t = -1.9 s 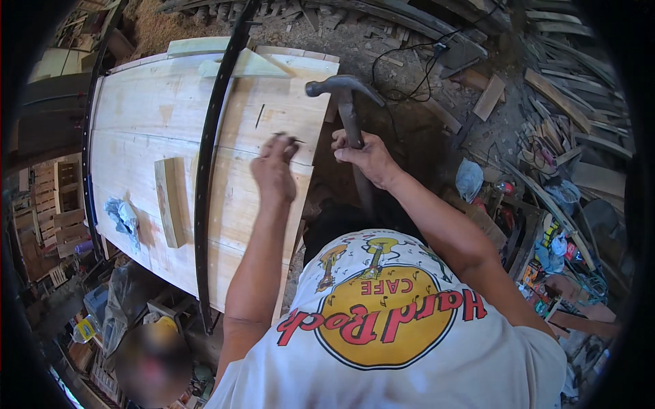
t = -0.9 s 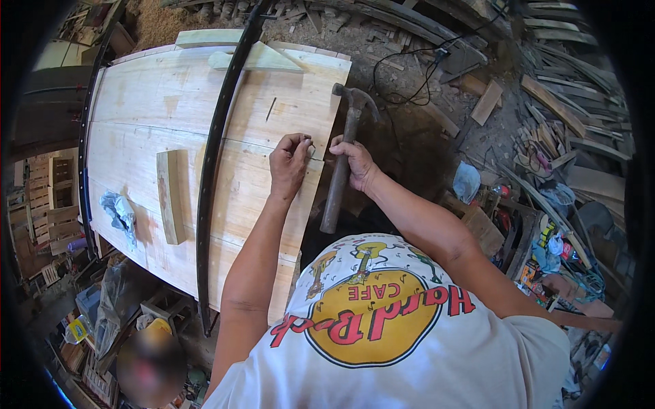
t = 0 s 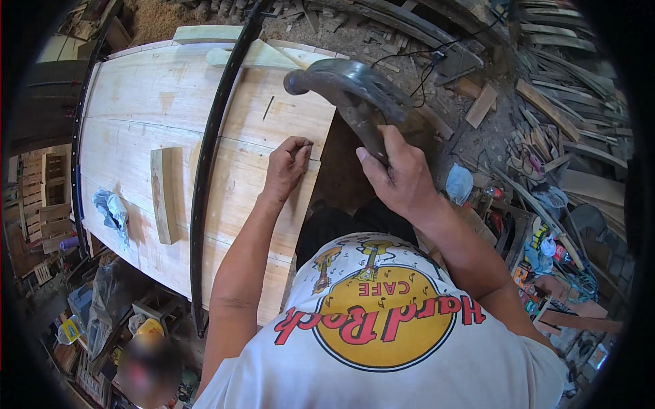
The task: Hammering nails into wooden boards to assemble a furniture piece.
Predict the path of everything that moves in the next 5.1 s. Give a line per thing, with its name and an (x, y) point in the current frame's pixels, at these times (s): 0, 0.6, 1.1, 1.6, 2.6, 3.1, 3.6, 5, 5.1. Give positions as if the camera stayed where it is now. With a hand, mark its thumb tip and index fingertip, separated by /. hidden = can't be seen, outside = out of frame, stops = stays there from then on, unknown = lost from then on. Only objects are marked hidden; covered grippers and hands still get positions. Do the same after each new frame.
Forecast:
claw hammer: (363, 121) (351, 146) (347, 149) (371, 144) (381, 82) (346, 164) (382, 156) (344, 142) (346, 127)
left hand: (307, 148)/(307, 144) (308, 150)/(309, 145) (309, 152)/(308, 145) (269, 177)/(246, 162) (270, 175)/(252, 163) (276, 171)/(257, 158) stops
right hand: (364, 156)/(374, 142) (367, 165)/(379, 159) (361, 171)/(372, 163) (379, 169)/(379, 150) (370, 121)/(391, 113) (347, 178)/(355, 168) (371, 176)/(382, 169) (348, 171)/(360, 161) (350, 159)/(365, 148)

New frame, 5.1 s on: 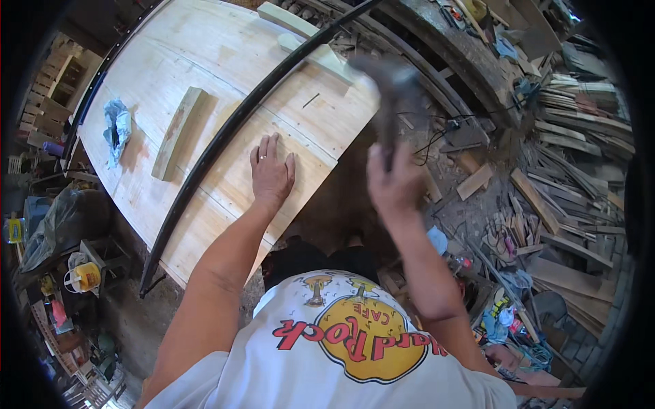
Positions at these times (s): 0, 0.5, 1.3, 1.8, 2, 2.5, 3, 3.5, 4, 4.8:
claw hammer: (387, 128) (380, 152) (312, 155) (318, 143) stops
left hand: (292, 155)/(280, 142) (295, 156)/(282, 138) (260, 145)/(254, 134) (353, 66)/(353, 51) (352, 47)/(364, 43) (351, 64)/(356, 61) (356, 75)/(349, 75) (371, 91)/(358, 84) (378, 92)/(362, 87) (371, 90)/(359, 79)
right hand: (380, 154)/(395, 150) (376, 175)/(386, 169) (313, 166)/(318, 172) (339, 167)/(325, 170) (331, 177)/(314, 180) (334, 199)/(332, 201) (338, 174)/(338, 177) (369, 151)/(367, 154) (372, 164)/(371, 166) (354, 155)/(353, 155)

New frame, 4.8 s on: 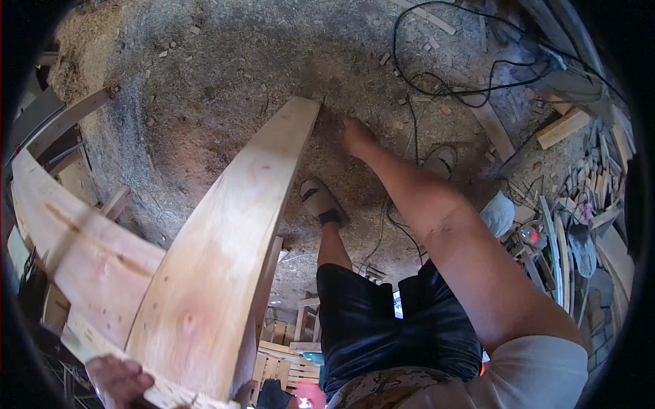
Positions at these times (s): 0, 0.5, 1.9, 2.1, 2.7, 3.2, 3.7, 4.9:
claw hammer: (213, 392) (213, 392) (213, 392) (213, 392) (213, 392) (213, 392) (213, 392) (232, 373)
steel nail: hidden hidden hidden hidden (412, 125) (386, 210) outside (202, 365)
right hand: (343, 130)/(345, 124) (336, 107)/(340, 105) (358, 123)/(363, 123) (361, 129)/(363, 126) (402, 150)/(402, 141) (517, 238)/(522, 208) outside (199, 378)/(197, 368)

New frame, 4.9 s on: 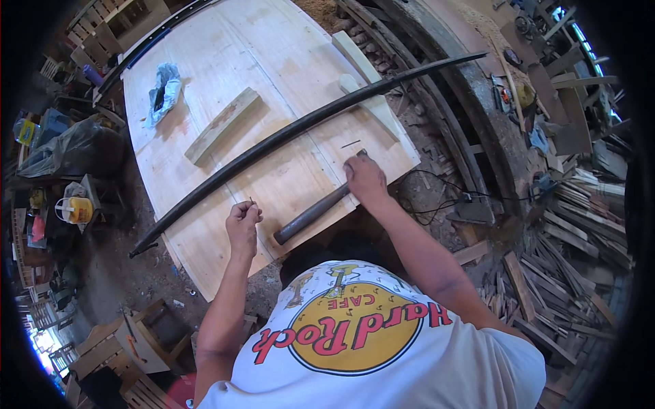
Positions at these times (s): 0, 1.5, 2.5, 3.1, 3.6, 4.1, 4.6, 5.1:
claw hammer: (325, 202) (325, 200) (311, 223) (280, 237) (266, 242) (172, 238) (142, 193) (144, 185)
steel nail: (351, 144) (243, 223) (164, 208) (163, 194) (169, 195) (179, 201) hidden hidden
left hand: (257, 204)/(256, 202) (236, 234)/(237, 233) (160, 215)/(160, 213) (157, 201)/(159, 201) (160, 203)/(162, 201) (161, 205)/(164, 204) (121, 212)/(122, 212) (116, 236)/(116, 236)
right hand: (349, 169)/(347, 168) (283, 206)/(289, 200) (313, 219)/(328, 204) (284, 232)/(302, 217) (278, 231)/(287, 229) (187, 233)/(195, 234) (156, 200)/(164, 197) (158, 202)/(166, 198)

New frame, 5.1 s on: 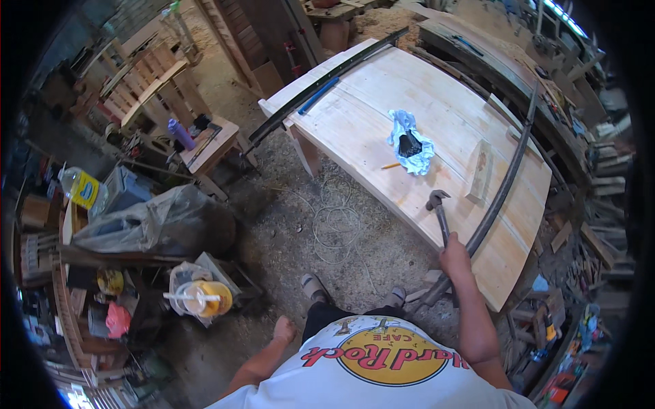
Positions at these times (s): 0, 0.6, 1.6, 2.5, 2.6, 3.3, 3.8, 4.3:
claw hammer: (445, 230) (426, 239) (356, 141) (352, 134) (353, 135) (347, 136) (348, 131) (345, 128)
steel nail: hidden hidden hidden hidden hidden (298, 73) (318, 63) (326, 68)
left hand: (291, 323)/(288, 323) (262, 271)/(260, 274) (233, 239)/(231, 241) (232, 144)/(232, 146) (236, 132)/(236, 134) (308, 93)/(309, 93) (326, 78)/(327, 79) (329, 80)/(329, 81)
right hand: (443, 248)/(451, 242) (420, 253)/(431, 250) (359, 157)/(369, 155) (356, 164)/(368, 159) (356, 164)/(369, 158) (348, 168)/(363, 165) (349, 163)/(363, 164) (341, 158)/(355, 161)

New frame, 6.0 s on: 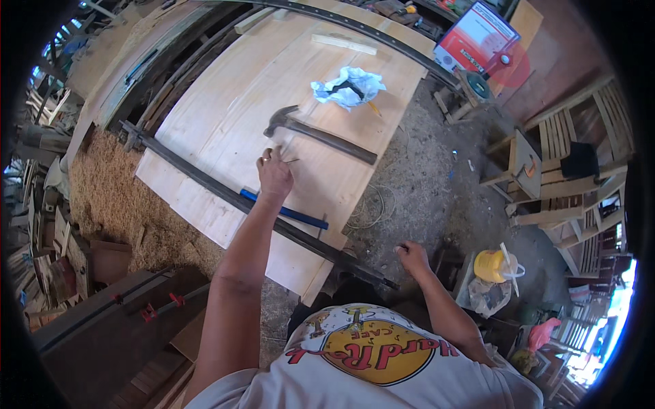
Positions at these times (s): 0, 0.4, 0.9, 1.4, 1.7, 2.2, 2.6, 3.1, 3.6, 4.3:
claw hammer: (317, 134) (317, 134) (317, 134) (317, 134) (317, 134) (317, 134) (317, 134) (317, 134) (325, 134) (336, 150)
long metal bar clamp: (241, 202) (281, 221) (253, 204) (257, 207) (258, 216) (268, 207) (254, 214) (258, 209) stops
left hand: (286, 165)/(286, 161) (276, 194)/(269, 192) (320, 272)/(323, 259) (325, 279)/(319, 260) (323, 279)/(310, 256) (327, 280)/(313, 251) (324, 280)/(309, 252) (326, 275)/(313, 253) (321, 275)/(299, 246) (322, 272)/(299, 247)
right hand: (398, 247)/(400, 243) (385, 269)/(384, 278) (371, 265)/(367, 272) (379, 259)/(377, 261) (375, 258)/(376, 260) (379, 258)/(379, 260) (378, 260)/(379, 262) (382, 192)/(382, 189) (351, 159)/(351, 146) (352, 169)/(351, 161)

